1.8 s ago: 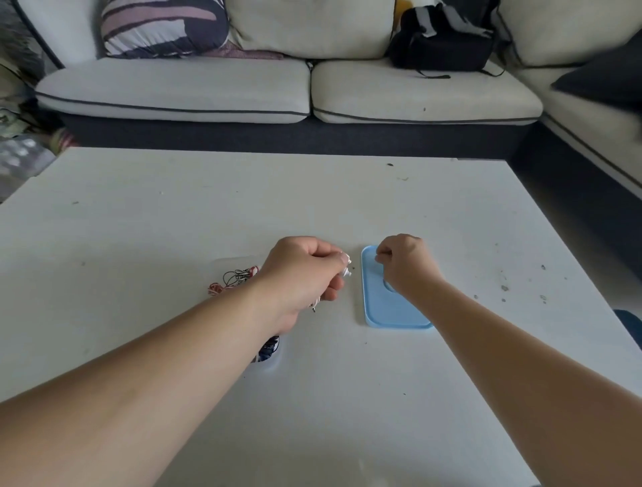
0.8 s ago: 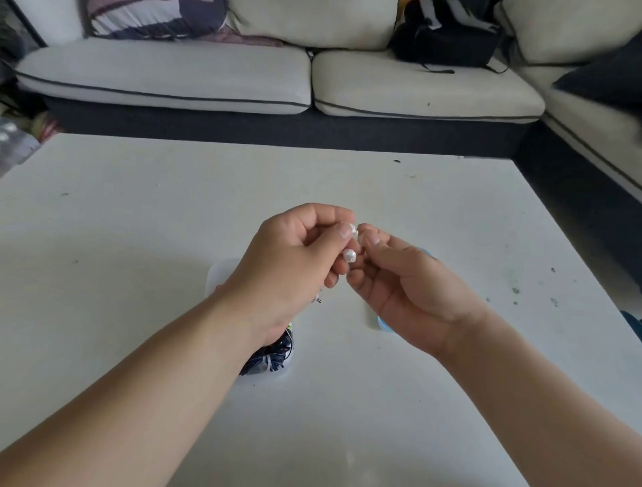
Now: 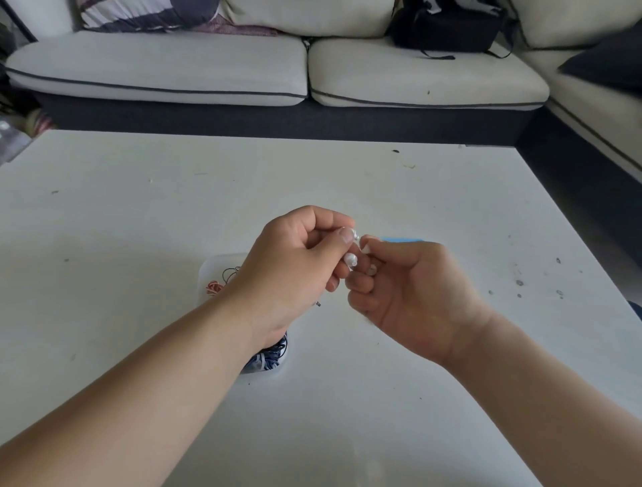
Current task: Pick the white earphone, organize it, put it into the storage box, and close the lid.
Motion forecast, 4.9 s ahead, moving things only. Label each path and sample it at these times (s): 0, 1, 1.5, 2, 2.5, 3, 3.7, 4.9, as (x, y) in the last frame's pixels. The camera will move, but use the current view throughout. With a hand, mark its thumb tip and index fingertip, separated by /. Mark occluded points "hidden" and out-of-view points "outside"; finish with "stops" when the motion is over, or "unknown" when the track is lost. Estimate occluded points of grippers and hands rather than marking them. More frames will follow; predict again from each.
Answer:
white wired earphones: (343, 263) (336, 260) (329, 271) (325, 278) (314, 276) (315, 274) (314, 274) (315, 281)
left hand: (344, 234)/(353, 229) (339, 232)/(348, 228) (342, 235)/(350, 234) (344, 243)/(354, 243) (336, 237)/(341, 233) (340, 242)/(336, 223) (346, 246)/(338, 217) (349, 256)/(343, 228)
right hand: (362, 254)/(359, 247) (369, 249)/(345, 242) (366, 247)/(345, 250) (366, 251)/(347, 253) (371, 267)/(345, 242) (366, 251)/(361, 245) (371, 254)/(359, 245) (371, 258)/(359, 258)

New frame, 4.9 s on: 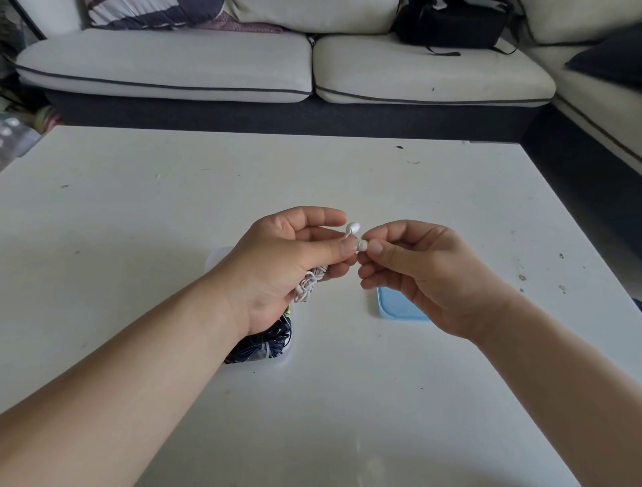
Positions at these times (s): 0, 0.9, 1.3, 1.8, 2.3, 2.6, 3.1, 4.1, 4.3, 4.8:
white wired earphones: (319, 271) (243, 283) (247, 289) (267, 284) (288, 279) (301, 276) (301, 276) hidden hidden hidden
blue plastic lid: (403, 295) (403, 295) (403, 295) (403, 295) (403, 295) (439, 286) (482, 265) (309, 292) (309, 293) (299, 297)
clear storage box of cables: (253, 319) (253, 319) (260, 311) (316, 295) (311, 356) stops
left hand: (352, 246)/(347, 220) (255, 258)/(253, 236) (226, 266)/(241, 245) (288, 294)/(305, 293) (355, 282)/(366, 285) (408, 340)/(402, 311) (427, 295)/(423, 289) (266, 301)/(275, 290) (263, 313)/(267, 264) (263, 323)/(260, 265)
right hand: (374, 248)/(362, 249) (289, 289)/(306, 282) (315, 301)/(316, 319) (357, 286)/(357, 309) (428, 266)/(425, 260) (434, 288)/(433, 275) (422, 257)/(418, 274) (342, 261)/(350, 248) (344, 261)/(351, 252) (336, 263)/(342, 234)

